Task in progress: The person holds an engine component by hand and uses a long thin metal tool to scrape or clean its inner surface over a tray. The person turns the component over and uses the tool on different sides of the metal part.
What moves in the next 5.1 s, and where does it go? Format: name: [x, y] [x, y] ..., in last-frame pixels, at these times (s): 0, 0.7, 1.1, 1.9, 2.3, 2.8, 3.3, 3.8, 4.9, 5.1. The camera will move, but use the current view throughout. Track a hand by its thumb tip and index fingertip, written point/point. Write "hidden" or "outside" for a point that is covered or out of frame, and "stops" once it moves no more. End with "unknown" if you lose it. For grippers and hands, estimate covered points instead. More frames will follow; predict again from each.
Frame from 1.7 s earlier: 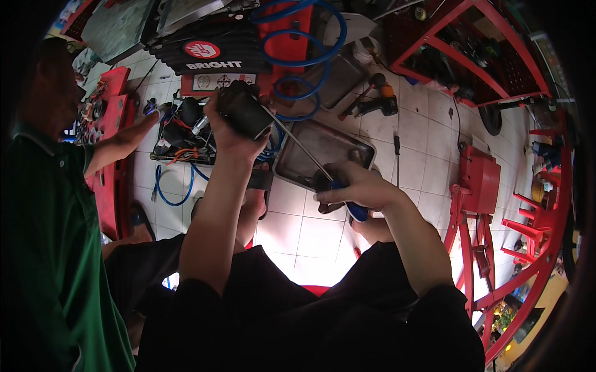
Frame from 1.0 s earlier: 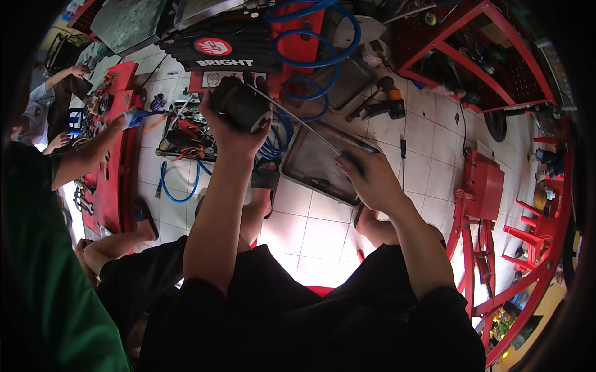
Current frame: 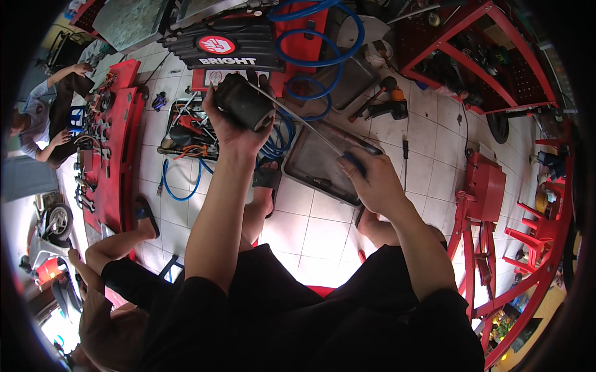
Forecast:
dark cylindrical starter motor: [245, 102] [247, 103] [247, 102] [250, 104] [250, 106] [249, 104] [246, 107] [223, 100] [229, 102] [229, 103]
long blue-handled screwdriver: [307, 128] [307, 128] [308, 129] [309, 135] [312, 139] [321, 131] [351, 147] [345, 189] [328, 168] [312, 160]
left hand: [206, 89]/[241, 73] [210, 88]/[244, 74] [210, 88]/[240, 74] [215, 89]/[243, 77] [215, 91]/[241, 79] [218, 86]/[245, 75] [226, 89]/[241, 83] [198, 90]/[211, 81] [207, 92]/[230, 84] [200, 92]/[231, 85]
right hand: [341, 162]/[348, 162] [341, 164]/[349, 161] [341, 164]/[349, 161] [340, 173]/[343, 165] [349, 174]/[349, 155] [355, 162]/[352, 141] [370, 163]/[369, 151] [338, 203]/[347, 202] [312, 175]/[323, 173] [297, 168]/[308, 167]

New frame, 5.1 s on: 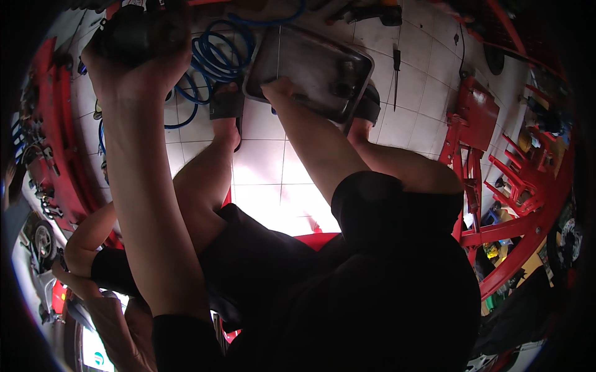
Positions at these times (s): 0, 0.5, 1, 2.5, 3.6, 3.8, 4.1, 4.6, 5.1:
dark cylindrical starter motor: [142, 33] [158, 32] [253, 15] [267, 47] [308, 60] [308, 60] [302, 64] [288, 57] [325, 61]
long blue-handled screwdriver: [277, 73] [267, 68] [337, 89] [413, 24] [428, 60] [432, 66] [419, 59] [398, 30] [403, 33]
left hand: [95, 40]/[139, 7] [120, 19]/outside outside outside [251, 5]/outside [251, 6]/outside [248, 13]/outside [241, 18]/[295, 5] [276, 14]/[312, 9]
right hand: [261, 85]/[274, 82] [257, 83]/[269, 80] [306, 105]/[313, 100] [328, 63]/[334, 42] [356, 47]/[343, 35] [362, 48]/[348, 32] [352, 46]/[338, 32] [335, 42]/[335, 31] [364, 35]/[349, 27]

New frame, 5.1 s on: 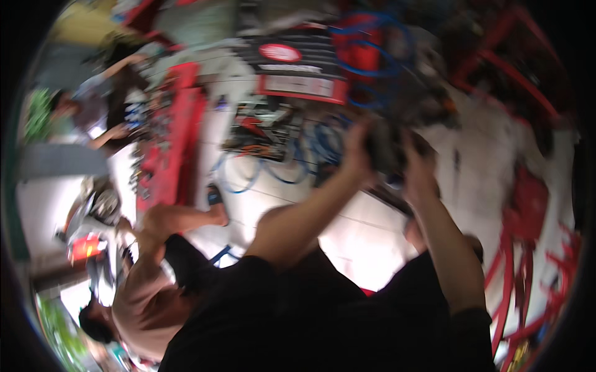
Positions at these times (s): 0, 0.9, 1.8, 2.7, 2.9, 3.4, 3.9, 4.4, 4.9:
dark cylindrical starter motor: [385, 146] [374, 145] [375, 145] [376, 145] [376, 145] [377, 144] [379, 145] [379, 144] [354, 126]
long blue-handled screwdriver: [427, 129] [429, 131] [431, 130] [432, 130] [431, 129] [431, 130] [435, 131] [435, 133] [457, 121]
left hand: [363, 119]/[381, 118] [356, 118]/[378, 117] [356, 118]/[377, 120] [359, 118]/[380, 119] [358, 118]/[379, 121] [361, 118]/[381, 120] [362, 119]/[382, 120] [363, 118]/[382, 120] [334, 104]/[357, 100]
right hand: [403, 132]/[401, 129] [398, 134]/[391, 139] [401, 134]/[396, 137] [400, 133]/[395, 139] [399, 134]/[395, 139] [402, 135]/[396, 140] [400, 136]/[396, 140] [401, 134]/[398, 137] [453, 122]/[442, 116]

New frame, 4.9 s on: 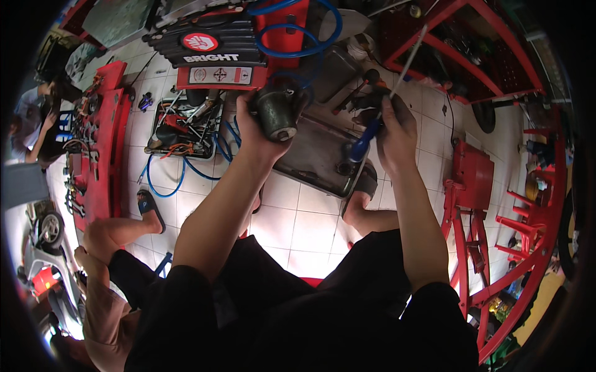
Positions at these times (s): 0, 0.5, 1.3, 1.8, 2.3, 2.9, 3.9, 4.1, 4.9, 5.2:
dark cylindrical starter motor: [276, 112] [260, 103] [264, 105] [267, 106] [263, 105] [265, 105] [269, 106] [271, 106] [275, 109] [277, 110]
long blue-handled screwdriver: [390, 97] [318, 151] [318, 152] [319, 155] [318, 154] [318, 154] [315, 159] [314, 158] [316, 162] [312, 164]
left hand: [252, 90]/[278, 84] [232, 82]/[258, 74] [239, 83]/[264, 76] [242, 83]/[266, 78] [234, 84]/[264, 75] [240, 83]/[264, 75] [242, 83]/[268, 78] [246, 83]/[270, 80] [252, 83]/[277, 79] [253, 85]/[278, 82]
right hand: [385, 98]/[372, 93] [318, 163]/[317, 173] [315, 161]/[317, 176] [316, 161]/[318, 174] [316, 161]/[320, 172] [316, 161]/[319, 174] [314, 153]/[313, 147] [307, 161]/[309, 148] [311, 155]/[311, 144] [306, 160]/[306, 148]

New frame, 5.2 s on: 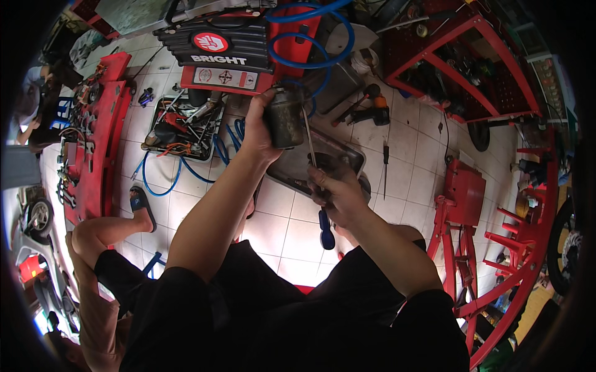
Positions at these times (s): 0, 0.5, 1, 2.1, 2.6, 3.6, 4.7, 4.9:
dark cylindrical starter motor: [286, 118] [291, 119] [293, 120] [298, 124] [306, 127] [281, 107] [255, 104] [261, 102]
long blue-handled screwdriver: [316, 175] [318, 178] [321, 181] [326, 183] [330, 189] [323, 172] [306, 155] [311, 153]
left hand: [265, 92]/[289, 90] [269, 93]/[294, 94] [273, 96]/[298, 96] [280, 100]/[308, 99] [286, 99]/[314, 105] [255, 80]/[281, 83] [231, 82]/[264, 73] [235, 80]/[266, 71]
right hand: [311, 170]/[311, 158] [318, 163]/[315, 156] [318, 165]/[314, 158] [324, 157]/[318, 159] [328, 154]/[321, 153] [324, 172]/[321, 173] [317, 174]/[314, 165] [319, 170]/[316, 162]

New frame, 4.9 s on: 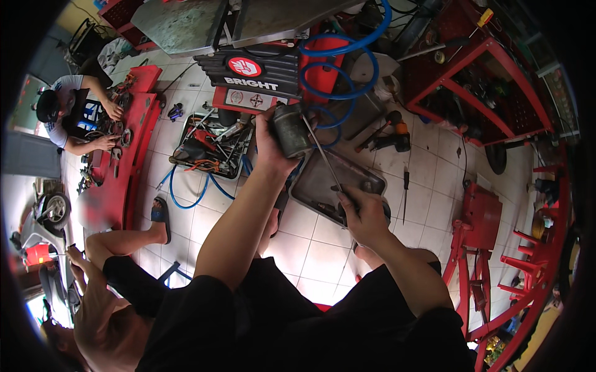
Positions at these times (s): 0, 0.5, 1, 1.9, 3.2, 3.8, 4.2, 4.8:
dark cylindrical starter motor: [291, 130] [305, 131] [305, 131] [307, 126] [312, 127] [307, 131] [289, 133] [293, 133]
long blue-handled screwdriver: [335, 179] [348, 189] [347, 179] [352, 175] [353, 177] [346, 185] [324, 192] [334, 188]
left hand: [267, 108]/[295, 101] [278, 112]/[303, 109] [280, 105]/[306, 106] [283, 103]/[300, 102] [289, 102]/[300, 96] [279, 105]/[302, 104] [262, 106]/[290, 107] [265, 110]/[295, 105]
right hand: [342, 196]/[339, 188] [354, 188]/[345, 195] [353, 187]/[345, 192] [358, 194]/[352, 201] [355, 186]/[350, 197] [352, 199]/[342, 205] [330, 212]/[321, 210] [345, 203]/[330, 206]

